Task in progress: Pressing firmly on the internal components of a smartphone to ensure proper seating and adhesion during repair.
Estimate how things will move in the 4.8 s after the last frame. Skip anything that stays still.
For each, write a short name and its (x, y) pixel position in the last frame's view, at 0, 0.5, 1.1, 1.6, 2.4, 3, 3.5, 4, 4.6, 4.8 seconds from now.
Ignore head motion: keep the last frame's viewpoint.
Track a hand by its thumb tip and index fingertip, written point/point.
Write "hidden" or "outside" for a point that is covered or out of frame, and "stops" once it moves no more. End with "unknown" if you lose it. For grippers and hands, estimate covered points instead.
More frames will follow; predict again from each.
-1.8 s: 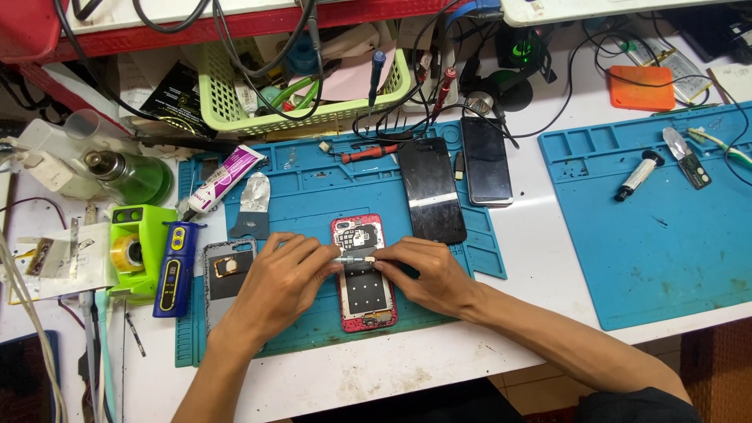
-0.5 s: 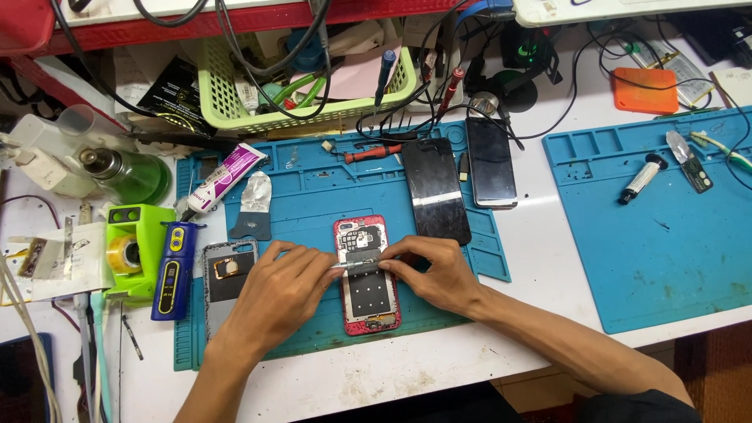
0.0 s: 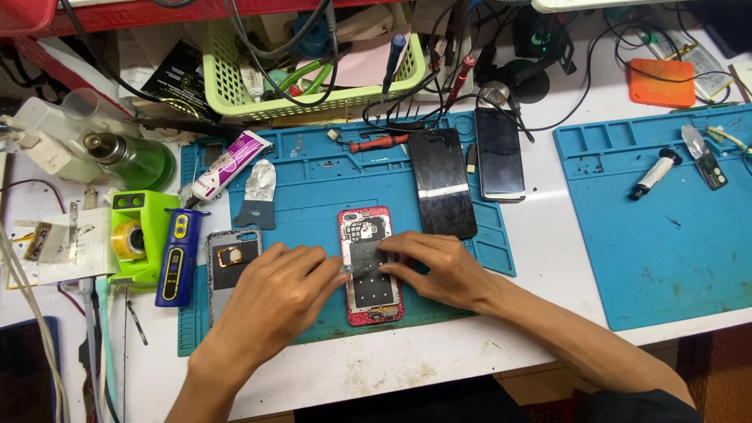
small silver precision tool: (350, 269) (342, 314) (343, 312) hidden hidden hidden hidden hidden hidden hidden
left hand: (342, 281)/(334, 272) (338, 321)/(316, 329) (339, 318)/(318, 326) (338, 328)/(340, 297) (333, 317)/(337, 315) (342, 318)/(340, 306) (351, 315)/(341, 306) (343, 313)/(350, 296) (332, 309)/(340, 313) (332, 307)/(337, 307)
right hand: (384, 274)/(381, 247) (378, 319)/(360, 301) (380, 323)/(358, 307) (383, 323)/(362, 313) (386, 329)/(368, 318) (385, 330)/(370, 319) (382, 329)/(371, 320) (382, 326)/(367, 314) stops

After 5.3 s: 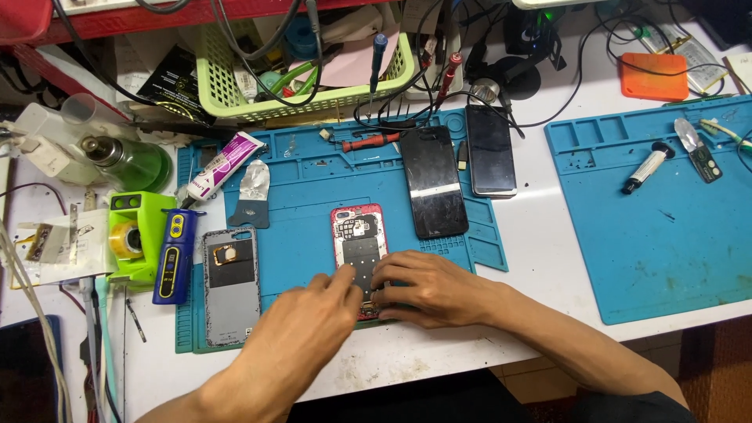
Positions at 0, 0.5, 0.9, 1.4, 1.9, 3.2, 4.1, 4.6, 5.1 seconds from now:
small silver precision tool: hidden (359, 279) (358, 279) (356, 279) (355, 277) (353, 266) (354, 266) (354, 279) (364, 304)
left hand: (306, 327)/(338, 307) (342, 286)/(345, 274) (331, 281)/(342, 277) (345, 290)/(353, 271) (344, 285)/(343, 273) (340, 277)/(335, 262) (340, 279)/(338, 260) (346, 295)/(341, 280) (360, 314)/(337, 318)
right hand: (379, 316)/(379, 301) (382, 297)/(378, 281) (379, 289)/(377, 277) (379, 286)/(378, 277) (384, 278)/(385, 275) (389, 265)/(385, 262) (388, 264)/(385, 261) (384, 275)/(382, 272) (384, 297)/(382, 291)

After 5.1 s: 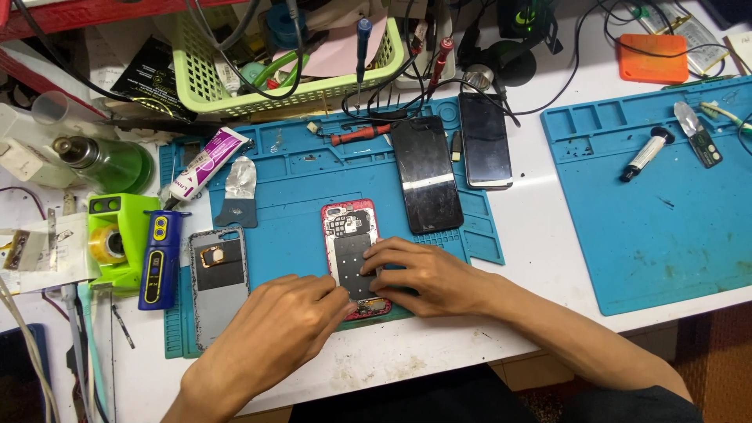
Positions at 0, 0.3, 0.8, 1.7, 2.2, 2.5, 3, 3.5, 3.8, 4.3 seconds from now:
left hand: (352, 313)/(328, 318) (356, 309)/(332, 314) (354, 308)/(340, 311) (353, 311)/(338, 314) (355, 309)/(342, 309) (351, 306)/(343, 302) (347, 309)/(340, 293) stops

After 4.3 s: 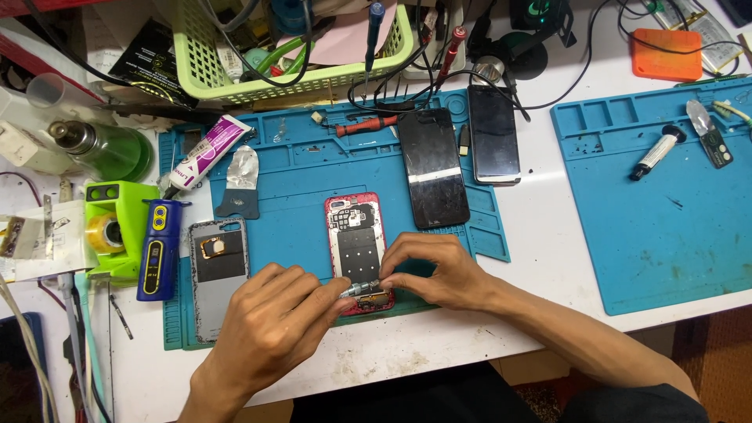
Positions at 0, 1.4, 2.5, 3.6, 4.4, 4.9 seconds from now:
left hand: (350, 301)/(342, 286) (343, 312)/(329, 311) (319, 328)/(354, 306) (342, 315)/(357, 307) (331, 307)/(341, 296) (343, 305)/(349, 299)
right hand: (379, 287)/(380, 277) (379, 303)/(375, 293) (386, 294)/(375, 288) stops

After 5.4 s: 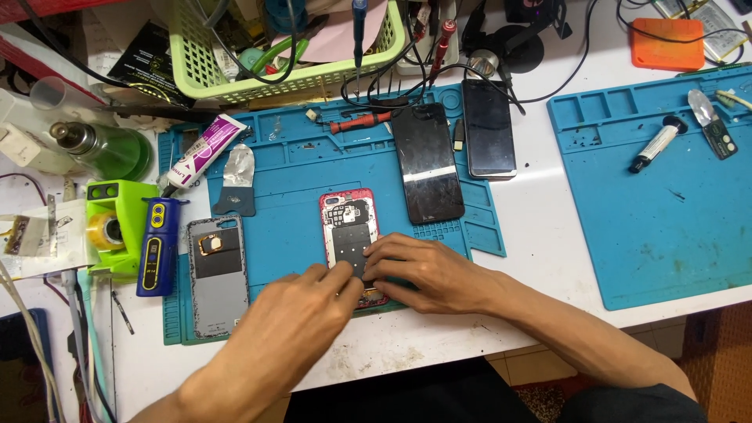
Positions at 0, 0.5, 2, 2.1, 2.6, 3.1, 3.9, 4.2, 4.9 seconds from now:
small silver precision tool: hidden (353, 274) (342, 258) (341, 257) (339, 257) (340, 266) (339, 275) (341, 271) (341, 269)
left hand: (324, 309)/(342, 295) (336, 284)/(336, 274) (334, 273)/(326, 262) (332, 270)/(320, 265) (331, 272)/(320, 262) (332, 277)/(326, 268) (331, 290)/(323, 276) (333, 292)/(327, 267) (329, 283)/(321, 273)
right hand: (373, 290)/(365, 278) (375, 288)/(369, 272) (378, 260)/(379, 253) (378, 258)/(378, 251) (377, 260)/(378, 253) (378, 267)/(378, 263) (376, 271)/(375, 270) (379, 268)/(374, 268) (376, 266)/(372, 262)

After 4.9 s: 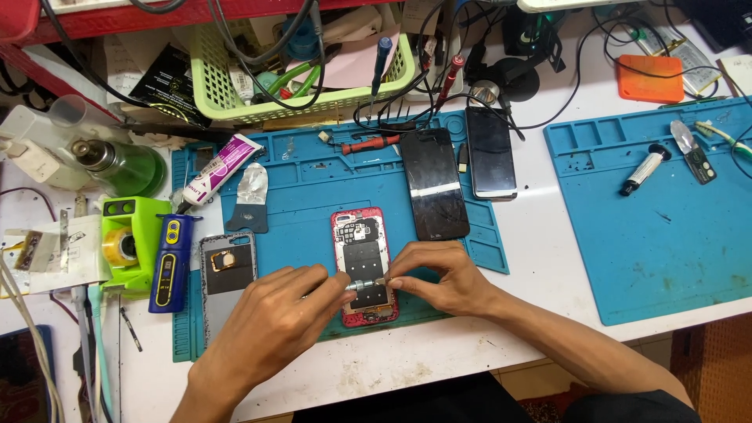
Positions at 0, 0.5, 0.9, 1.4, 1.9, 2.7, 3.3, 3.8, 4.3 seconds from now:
left hand: (346, 300)/(339, 290) (333, 298)/(350, 285) (360, 302)/(341, 301) (340, 308)/(349, 318) (345, 307)/(353, 317) (384, 315)/(390, 311) (369, 298)/(373, 303) (365, 325)/(387, 315) (370, 310)/(378, 316)
right hand: (390, 283)/(386, 280) (385, 288)/(381, 283) (382, 290)/(380, 282) (386, 306)/(381, 294) (388, 304)/(384, 293) (392, 298)/(386, 292) (390, 294)/(386, 288) (384, 293)/(384, 290) (380, 299)/(384, 286)

